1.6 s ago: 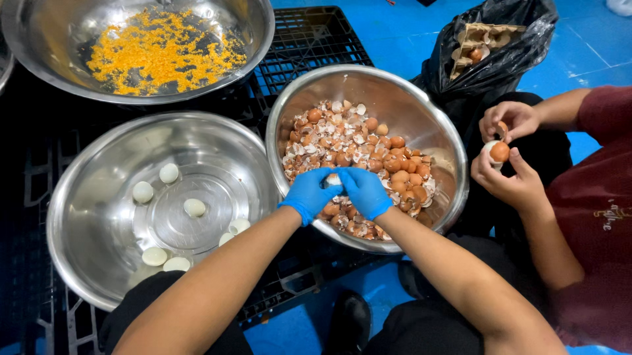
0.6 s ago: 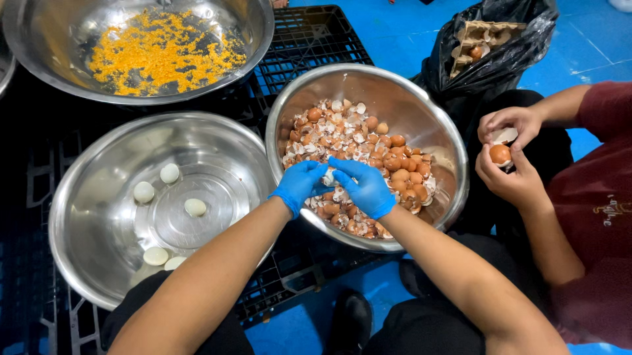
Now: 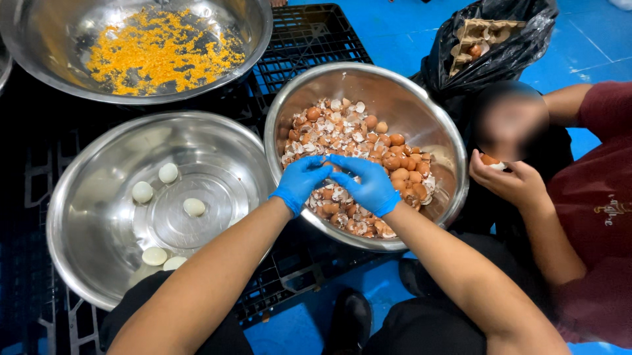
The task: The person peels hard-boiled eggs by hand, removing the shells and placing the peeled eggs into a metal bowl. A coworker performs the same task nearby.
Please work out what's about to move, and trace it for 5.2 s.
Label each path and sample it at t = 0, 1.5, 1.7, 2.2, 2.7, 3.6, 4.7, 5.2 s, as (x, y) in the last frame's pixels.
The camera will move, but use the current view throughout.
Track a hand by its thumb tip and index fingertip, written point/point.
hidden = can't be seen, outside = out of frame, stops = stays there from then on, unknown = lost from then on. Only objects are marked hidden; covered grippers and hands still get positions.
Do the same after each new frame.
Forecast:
hard-boiled egg: (329, 171) (335, 178) (336, 177) (325, 181) (322, 175) (339, 176) (343, 181) (336, 171)
left hand: (329, 167)/(330, 160) (337, 183)/(337, 173) (339, 180)/(337, 165) (328, 189)/(328, 173) (324, 178)/(322, 163) (342, 175)/(342, 161) (338, 179)/(342, 168) (334, 173)/(337, 162)
right hand: (335, 175)/(333, 158) (343, 184)/(335, 169) (341, 184)/(334, 166) (337, 189)/(329, 173) (328, 189)/(322, 162) (337, 185)/(340, 171) (344, 191)/(349, 180) (342, 182)/(349, 172)

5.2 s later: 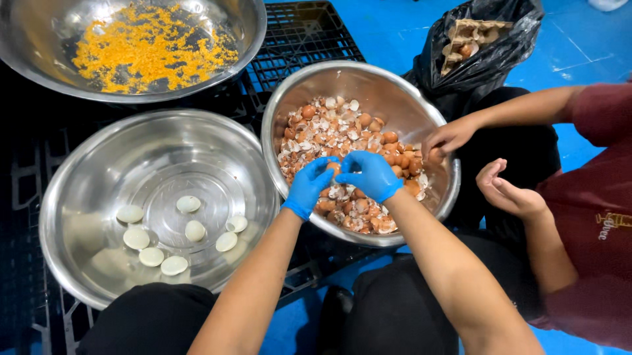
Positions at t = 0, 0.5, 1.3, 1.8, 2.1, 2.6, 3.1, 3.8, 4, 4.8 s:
right hand: (339, 180)/(345, 170) (349, 166)/(344, 157) (340, 169)/(341, 157) (340, 171)/(335, 161) (343, 169)/(338, 163) (345, 165)/(348, 163) (344, 171)/(338, 153) (344, 169)/(338, 158) (348, 169)/(342, 159) (339, 171)/(332, 153)

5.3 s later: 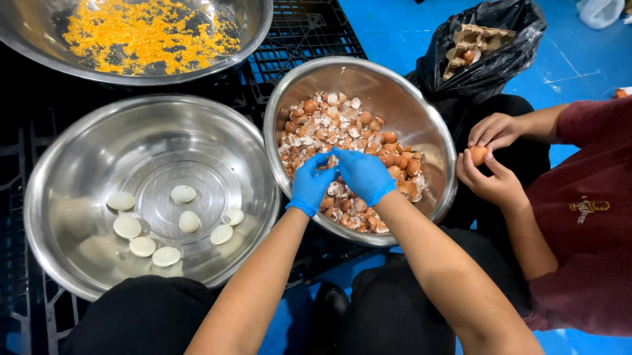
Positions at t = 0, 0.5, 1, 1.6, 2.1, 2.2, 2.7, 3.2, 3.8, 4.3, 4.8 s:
right hand: (343, 167)/(334, 149) (358, 157)/(353, 148) (342, 165)/(340, 151) (347, 163)/(342, 149) (336, 166)/(327, 154) (336, 165)/(328, 155) (350, 162)/(347, 150) (348, 161)/(343, 149) (350, 153)/(348, 153) (361, 149)/(354, 154) (364, 164)/(362, 151)

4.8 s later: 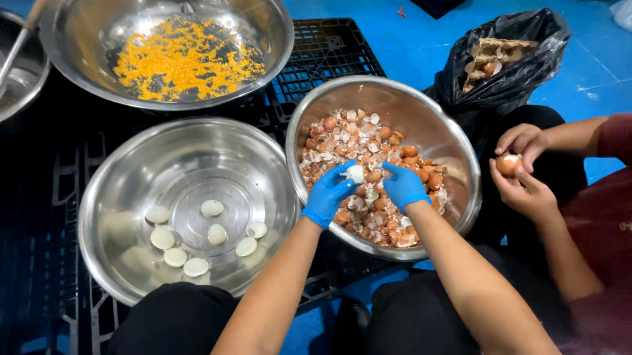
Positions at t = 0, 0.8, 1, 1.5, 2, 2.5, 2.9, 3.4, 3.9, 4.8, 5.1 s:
hard-boiled egg: (354, 175) (366, 179) (365, 182) (365, 187) (357, 188) (351, 188) (355, 186) (369, 180) (364, 184) (362, 185) (360, 187)
left hand: (352, 182)/(351, 163) (354, 170)/(358, 166) (354, 170)/(358, 167) (362, 175)/(367, 169) (353, 177)/(358, 173) (354, 184)/(355, 166) (363, 185)/(364, 165) (354, 168)/(357, 169) (368, 190)/(366, 172) (354, 173)/(354, 181) (369, 197)/(361, 175)
right hand: (383, 178)/(381, 165) (375, 170)/(367, 167) (372, 175)/(367, 169) (368, 175)/(363, 170) (363, 178)/(358, 172) (374, 170)/(367, 161) (361, 189)/(354, 179) (373, 171)/(367, 165) (364, 170)/(357, 168) (360, 167)/(361, 168) (361, 171)/(358, 175)

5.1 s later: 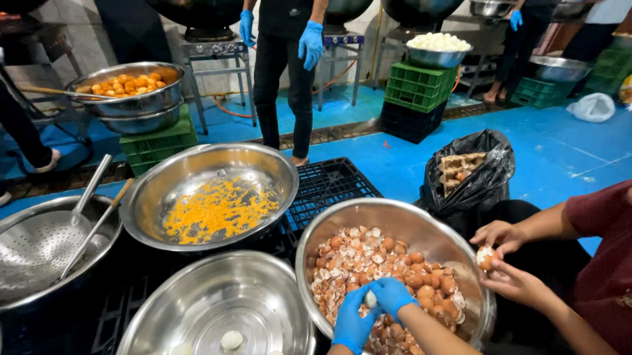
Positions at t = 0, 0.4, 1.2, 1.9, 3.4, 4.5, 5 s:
hard-boiled egg: (371, 299) (373, 299) (364, 290) (368, 285) (368, 289) (359, 287) (354, 289)
left hand: (381, 308)/(369, 286) (380, 307)/(369, 288) (365, 295)/(360, 278) (361, 280)/(368, 281) (357, 288)/(365, 281) (353, 286)/(358, 279) (340, 282)/(355, 278)
right hand: (369, 282)/(369, 287) (369, 285)/(370, 289) (380, 283)/(371, 283) (368, 293)/(364, 272) (367, 300)/(364, 280) (363, 297)/(366, 288) (378, 300)/(373, 276)

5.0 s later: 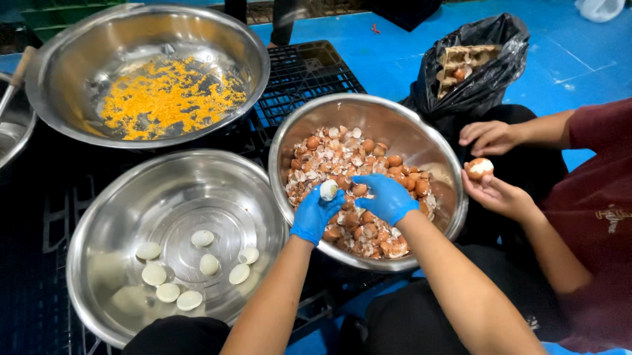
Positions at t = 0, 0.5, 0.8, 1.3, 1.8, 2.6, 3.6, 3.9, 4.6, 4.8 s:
hard-boiled egg: (329, 190) (335, 196) (348, 207) (350, 203) (295, 210) (210, 213) stops
brown hard-boiled egg: hidden hidden hidden hidden hidden hidden hidden (350, 199) (342, 194) (339, 190)
left hand: (317, 185)/(332, 181) (344, 203)/(336, 185) (357, 215)/(344, 189) (346, 204)/(340, 185) (358, 224)/(357, 219) (354, 230)/(351, 230) (340, 217)/(341, 206) (359, 209)/(349, 191) (348, 205)/(341, 183) (344, 199)/(337, 180)
right hand: (356, 204)/(353, 181) (362, 202)/(349, 180) (355, 200)/(346, 187) (351, 192)/(343, 197) (280, 227)/(276, 218) (367, 202)/(359, 192) (340, 197)/(342, 187) (343, 190)/(339, 189) (350, 189)/(347, 182) (345, 187)/(344, 185)

